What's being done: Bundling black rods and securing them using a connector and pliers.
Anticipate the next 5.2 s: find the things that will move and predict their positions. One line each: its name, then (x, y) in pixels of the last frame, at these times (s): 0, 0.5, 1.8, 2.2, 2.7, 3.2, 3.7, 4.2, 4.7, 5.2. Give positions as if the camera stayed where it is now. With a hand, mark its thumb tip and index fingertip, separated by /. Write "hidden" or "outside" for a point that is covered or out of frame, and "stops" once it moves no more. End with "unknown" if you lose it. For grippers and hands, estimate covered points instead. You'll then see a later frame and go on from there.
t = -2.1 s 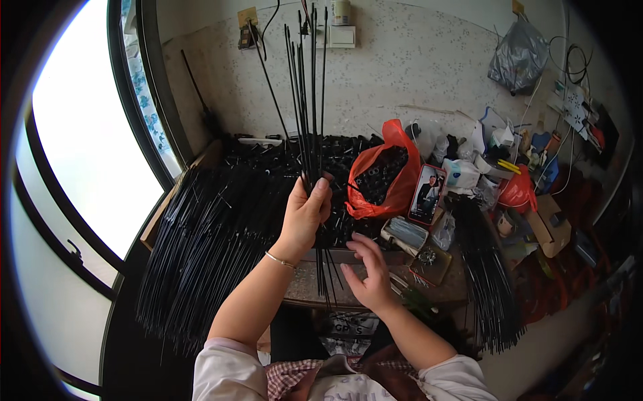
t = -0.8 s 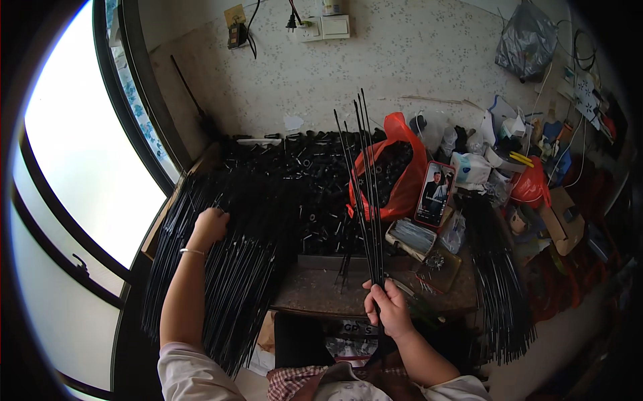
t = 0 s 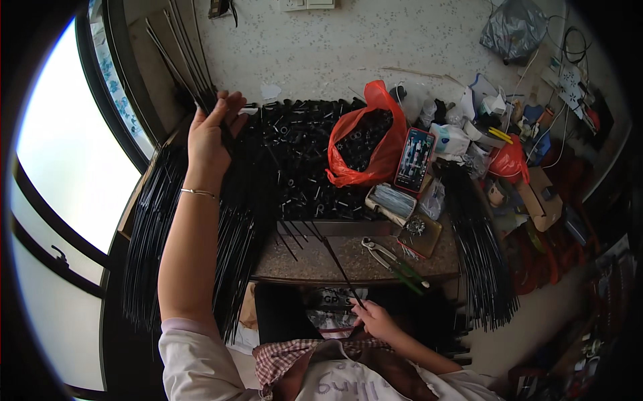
bundle of black rods: (223, 130) (266, 192) (363, 292) (341, 272) (339, 271) (345, 280) (335, 261) (333, 251) stops
single black rod: (342, 271) (363, 187) hidden hidden hidden hidden hidden hidden hidden hidden
left hand: (229, 106)/(233, 101) (296, 208)/(291, 183) (367, 323)/(381, 318) (358, 292)/(341, 258) (348, 312)/(360, 303) (351, 316)/(372, 302) (353, 306)/(362, 292) (359, 297)/(368, 284) (356, 290)/(365, 281) (364, 265)/(367, 257)
right hand: (361, 320)/(355, 315) (396, 289)/(396, 281) (378, 235)/(348, 256) (418, 219)/(360, 241) (354, 228)/(353, 218) (349, 249)/(360, 225) (346, 301)/(340, 292) (353, 293)/(330, 258) (397, 223)/(398, 223) (394, 267)/(384, 255)

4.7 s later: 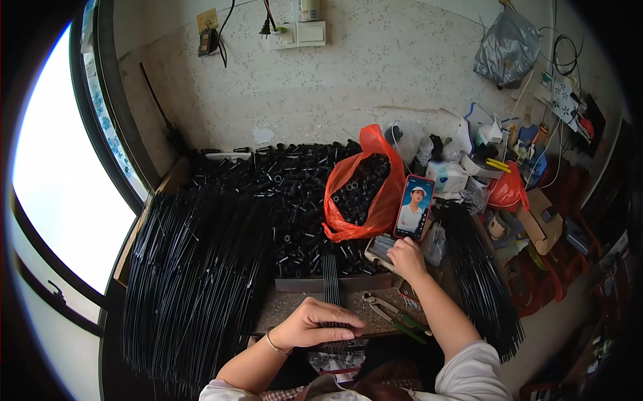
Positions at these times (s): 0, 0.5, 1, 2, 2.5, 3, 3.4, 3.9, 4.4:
bundle of black rods: (332, 301) (330, 305) (329, 312) (336, 314) (338, 339) (331, 322) (331, 321) (332, 336) (331, 333)
thin metal wire: hidden (364, 304) (371, 310) (345, 375) outside (351, 363) (345, 374) (337, 388) outside
left hand: (357, 345)/(365, 335) (363, 320)/(366, 312) (368, 327)/(372, 316) (375, 341)/(381, 328) (347, 350)/(354, 313) (344, 378)/(345, 333) (340, 367)/(344, 334) (340, 364)/(347, 334) (334, 360)/(346, 333)
right hand: (396, 267)/(397, 266) (395, 320)/(383, 311) (403, 322)/(394, 318) (378, 336)/(359, 328) (359, 390)/(347, 390) (401, 262)/(404, 261) (358, 282)/(349, 285) (351, 305)/(347, 300) (349, 303)/(345, 300)

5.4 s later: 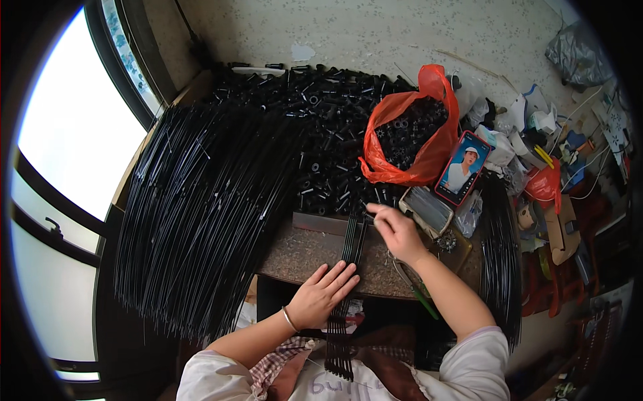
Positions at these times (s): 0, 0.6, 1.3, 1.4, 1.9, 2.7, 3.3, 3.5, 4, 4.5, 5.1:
right hand: (386, 234)/(386, 230) (381, 254)/(379, 250) (376, 256)/(376, 253) (373, 255)/(374, 252) (392, 238)/(389, 235) (412, 239)/(410, 235) (398, 239)/(394, 236) (388, 234)/(387, 229) (438, 221)/(440, 216) (406, 241)/(401, 238) (397, 241)/(393, 237)

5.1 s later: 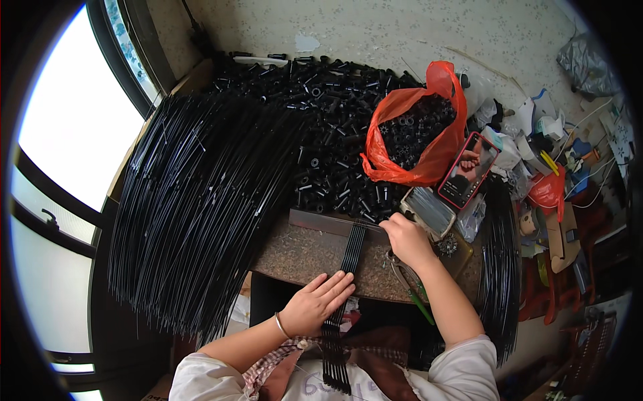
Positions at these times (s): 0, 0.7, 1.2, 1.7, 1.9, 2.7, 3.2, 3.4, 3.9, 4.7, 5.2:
bundle of black rods: (340, 297) (349, 273) (351, 320) (339, 267) (390, 271) (354, 316) (350, 318) (349, 321) (348, 333) (336, 350) (337, 353)
black plastic connector: hidden hidden hidden hidden hidden hidden (347, 127) (344, 158) (335, 243) (329, 284) (341, 286)
thin metal wire: hidden hidden hidden hidden hidden hidden (357, 272) (363, 281) (362, 280) (349, 295) hidden
thin metal wire: (372, 227) (361, 222) hidden hidden hidden hidden hidden (354, 274) (361, 274) hidden hidden
left hand: (336, 323)/(358, 296) (349, 328)/(362, 290) (359, 322)/(368, 290) (327, 247)/(341, 264) (359, 289)/(396, 297) (378, 262)/(401, 238) (353, 145)/(348, 139) (358, 207)/(346, 195) (347, 249)/(339, 239) (338, 299)/(343, 291) (341, 303)/(346, 291)
right hand: (395, 241)/(391, 235) (382, 250)/(377, 227) outside/(433, 399) (361, 301)/(334, 301) (491, 247)/(472, 233) (373, 288)/(363, 284) (372, 285)/(362, 285) (367, 290)/(359, 290) (382, 292)/(375, 289) (365, 306)/(363, 301) (363, 311)/(367, 304)

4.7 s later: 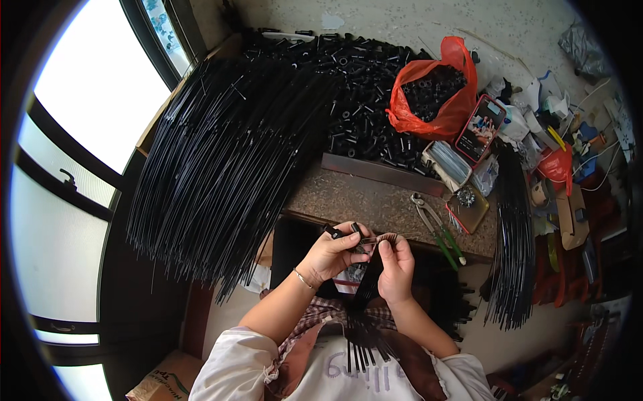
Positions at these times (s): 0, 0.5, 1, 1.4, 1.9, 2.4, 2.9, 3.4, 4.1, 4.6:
bundle of black rods: (362, 299) (363, 302) (363, 300) (365, 295) (367, 290) (366, 294) (389, 273) (394, 203) (363, 155) (435, 115)
black plastic connector: (357, 231) (369, 231) (372, 232) (388, 130) hidden hidden hidden hidden hidden hidden
black plastic connector: (334, 232) (335, 229) (335, 227) (372, 133) hidden hidden hidden hidden hidden hidden
thin metal wire: (376, 241) hidden hidden hidden hidden hidden hidden hidden outside outside
left hand: (366, 244)/(369, 238) (369, 248)/(373, 238) (371, 248)/(373, 237) (402, 155)/(388, 133) (376, 268)/(374, 264) (367, 328)/(371, 289) (380, 312)/(381, 310) (380, 230)/(351, 221) (348, 173)/(338, 159) (434, 118)/(414, 125)
right hand: (391, 252)/(389, 248) (389, 257)/(392, 251) (389, 253)/(392, 248) (392, 249)/(396, 245) (396, 247)/(399, 246) (404, 245)/(405, 243) (441, 226)/(440, 229) (510, 235)/(458, 253) (422, 288)/(400, 238) (444, 218)/(426, 213)

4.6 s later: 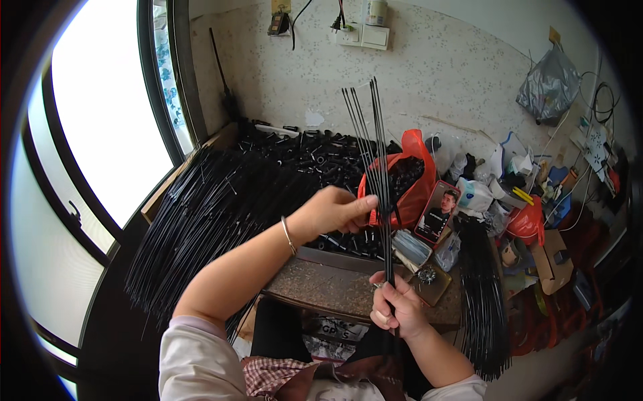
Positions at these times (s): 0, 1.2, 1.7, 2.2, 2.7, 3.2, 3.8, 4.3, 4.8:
bundle of black rods: (385, 211) (328, 196) (363, 313) (349, 302) (342, 314) (344, 310) (344, 308) (343, 299) (344, 282)
single black rod: hidden hidden hidden hidden (357, 294) (368, 291) (369, 289) (403, 281) (473, 272)
thin metal wire: (357, 87) hidden hidden hidden (319, 387) (342, 376) (340, 367) (335, 343) (350, 310)
left hand: (382, 214)/(370, 219) (342, 241)/(354, 236) (368, 340)/(375, 333) (355, 329)/(355, 287) (349, 348)/(371, 341) (350, 347)/(373, 338) (347, 349)/(371, 339) (350, 338)/(369, 326) (352, 335)/(366, 310)
right hand: (395, 294)/(379, 292) (396, 270)/(397, 265) (383, 246)/(349, 263) (415, 302)/(359, 303) (361, 297)/(362, 302) (370, 304)/(374, 305) (368, 306)/(374, 306) (421, 279)/(419, 276) (484, 293)/(469, 276)

